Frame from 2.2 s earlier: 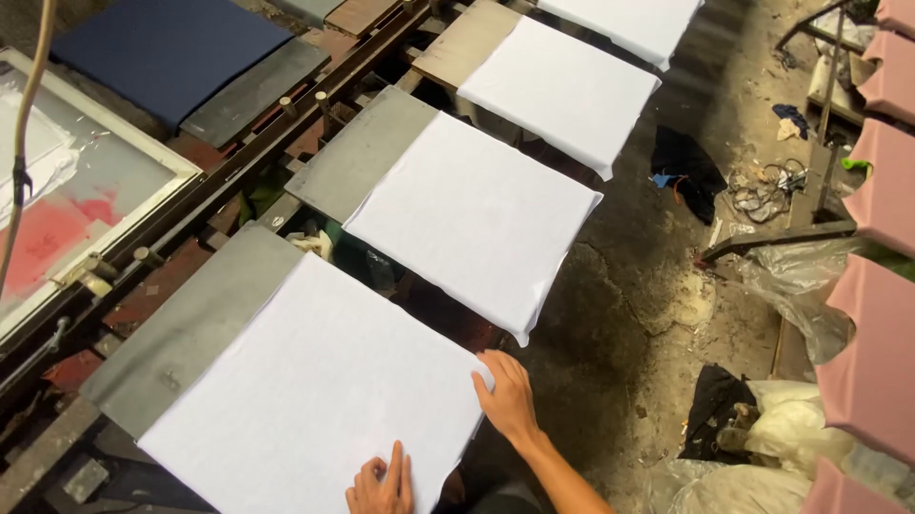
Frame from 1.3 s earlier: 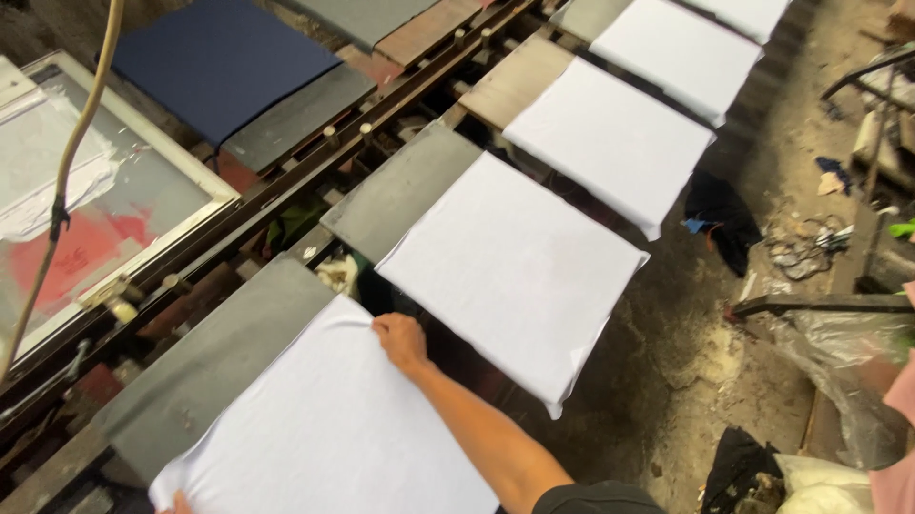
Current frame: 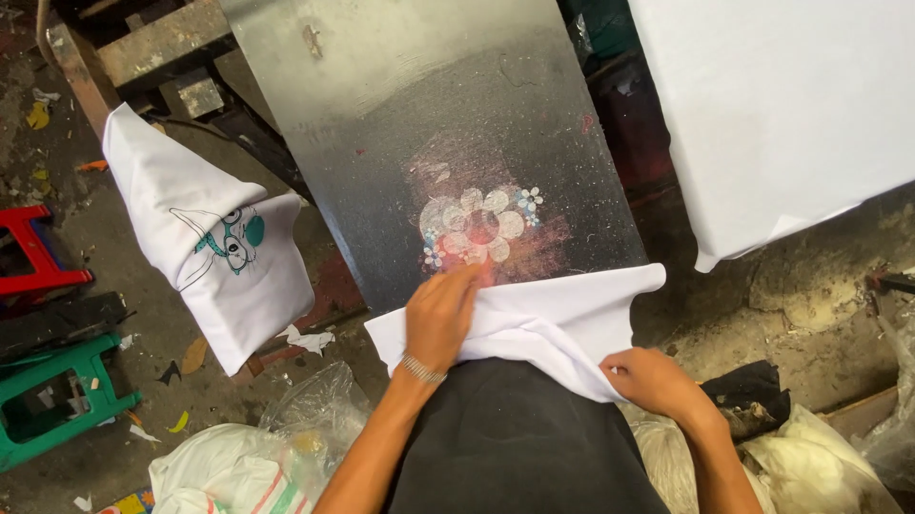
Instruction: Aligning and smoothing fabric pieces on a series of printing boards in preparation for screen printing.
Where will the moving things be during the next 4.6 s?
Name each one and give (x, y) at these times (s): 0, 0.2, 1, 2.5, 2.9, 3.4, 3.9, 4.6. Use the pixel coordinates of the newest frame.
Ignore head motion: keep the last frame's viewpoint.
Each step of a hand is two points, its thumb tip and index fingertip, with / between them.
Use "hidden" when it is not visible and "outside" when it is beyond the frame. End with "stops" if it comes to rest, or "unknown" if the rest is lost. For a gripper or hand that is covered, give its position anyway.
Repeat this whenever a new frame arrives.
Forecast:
left hand: (472, 286)/(477, 268) (498, 270)/(512, 253) (516, 280)/(518, 283) (319, 274)/(315, 286) (353, 273)/(345, 265) (344, 279)/(340, 277) (352, 321)/(336, 308) (369, 365)/(369, 330)
right hand: (610, 376)/(615, 391) (607, 364)/(608, 381) (604, 344)/(604, 347) (608, 317)/(655, 329) (610, 321)/(651, 336) (608, 320)/(650, 332) (674, 323)/(664, 310) (741, 262)/(733, 226)

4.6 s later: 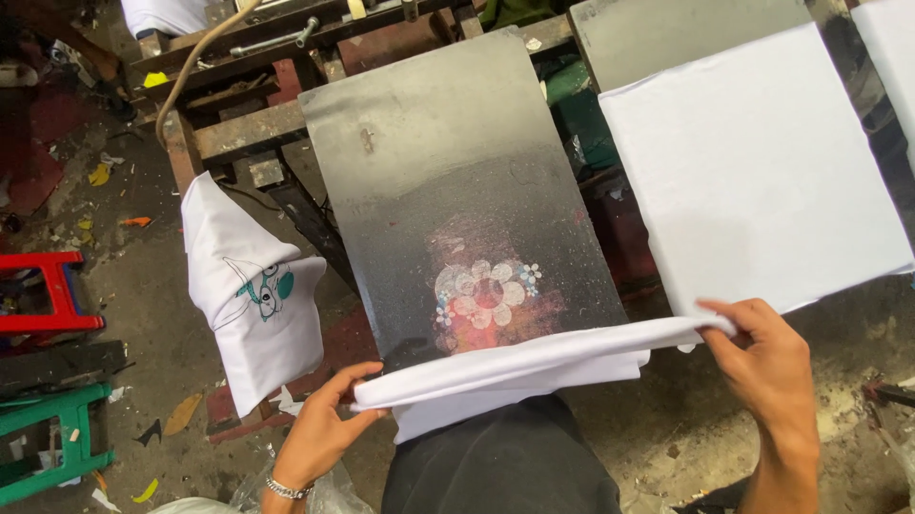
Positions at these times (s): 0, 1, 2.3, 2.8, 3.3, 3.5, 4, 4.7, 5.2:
white fabric piece: (529, 366) (477, 268) (471, 273) (466, 259) (470, 258) (475, 255) (479, 271) (475, 278) (470, 277)
left hand: (381, 407)/(384, 375) (332, 223)/(314, 218) (327, 205)/(320, 209) (312, 184)/(313, 188) (315, 184)/(319, 190) (324, 229)/(327, 237) (347, 302)/(356, 312) (385, 358)/(381, 365) (382, 400)/(383, 429)
right hand: (707, 334)/(698, 304) (577, 140)/(583, 124) (555, 111)/(558, 119) (554, 103)/(558, 101) (553, 96)/(556, 97) (563, 135)/(562, 145) (601, 218)/(598, 228) (625, 312)/(645, 340) (635, 318)/(663, 351)

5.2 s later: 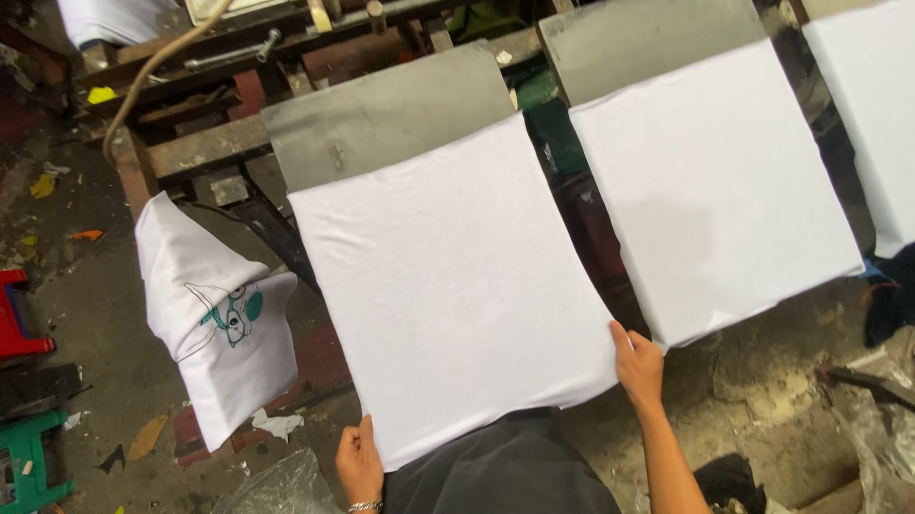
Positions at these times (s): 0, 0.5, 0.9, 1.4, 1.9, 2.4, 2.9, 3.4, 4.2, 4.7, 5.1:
left hand: (364, 420)/(368, 450) (400, 370)/(374, 345) (375, 365)/(327, 351) (301, 211)/(294, 217) (253, 213)/(250, 216) (286, 207)/(283, 215) (310, 220)/(274, 208) (406, 290)/(367, 263) (488, 370)/(441, 338) (545, 395)/(515, 351) (586, 427)/(556, 385)
right hand: (614, 325)/(641, 357) (509, 310)/(529, 272) (550, 339)/(577, 302) (521, 138)/(528, 137) (570, 102)/(566, 105) (531, 117)/(533, 123) (493, 172)/(512, 146) (526, 337)/(559, 303) (581, 447)/(601, 408) (620, 479)/(622, 482) (618, 477)/(612, 481)

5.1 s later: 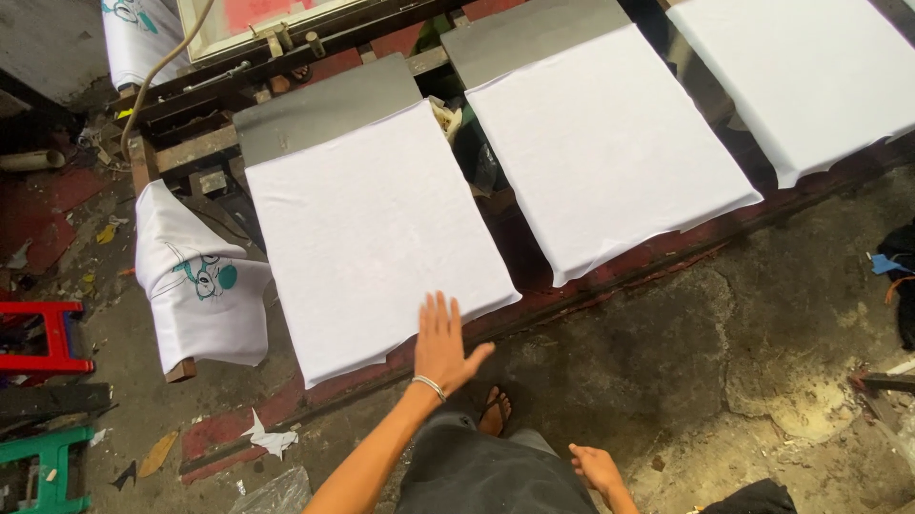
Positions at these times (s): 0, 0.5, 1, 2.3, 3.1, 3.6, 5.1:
left hand: (491, 342)/(453, 295) (406, 283)/(371, 266) (405, 282)/(371, 267) (546, 163)/(503, 165) (529, 159)/(514, 172) (519, 145)/(505, 157) (582, 136)/(570, 110)
right hand: (572, 440)/(572, 452) (593, 430)/(592, 440) (595, 415)/(594, 426) (705, 158)/(727, 143) (711, 103)/(705, 124) (719, 112)/(713, 121) (710, 108)/(705, 141)

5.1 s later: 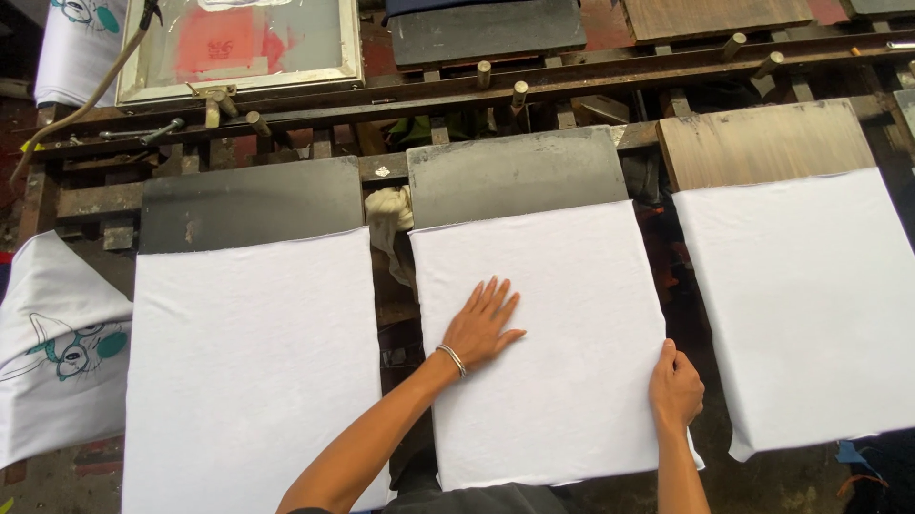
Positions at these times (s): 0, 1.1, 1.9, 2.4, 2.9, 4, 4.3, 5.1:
left hand: (519, 327)/(517, 288) (549, 362)/(545, 318) (505, 328)/(479, 290) (476, 317)/(441, 288) stops
right hand: (673, 342)/(657, 375) (665, 340)/(657, 350) (666, 341)/(658, 351) (607, 360)/(644, 340) (597, 401)/(626, 368) (607, 414)/(643, 387) (628, 432)/(663, 413) (689, 411)/(693, 409)

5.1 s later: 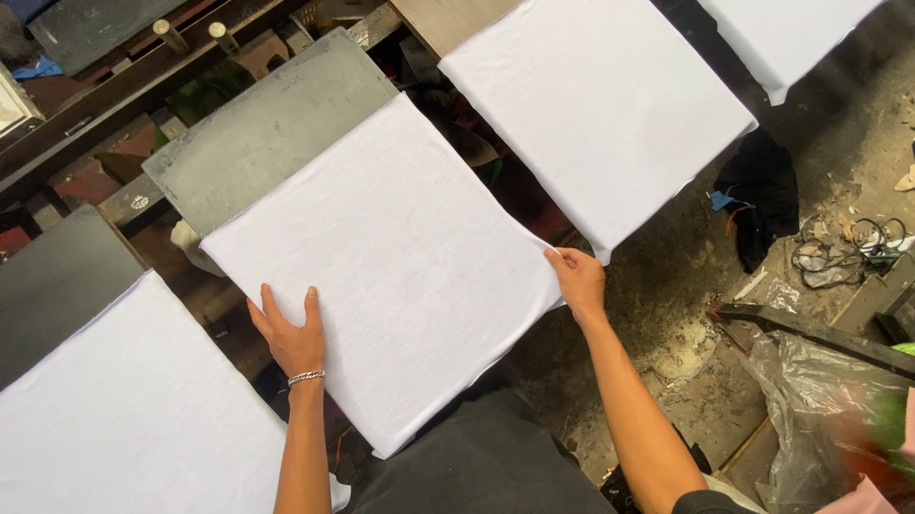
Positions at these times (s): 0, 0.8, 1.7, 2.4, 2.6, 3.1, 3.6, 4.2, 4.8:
left hand: (314, 293)/(266, 288) (295, 293)/(259, 293) (287, 298)/(259, 297) stops
right hand: (548, 253)/(552, 249) (448, 247)/(465, 202) (511, 214)/(522, 221) (395, 168)/(396, 124) (389, 267)/(365, 221) (376, 192)/(365, 146) (415, 173)/(414, 131) (422, 280)/(400, 244) (440, 356)/(409, 327)

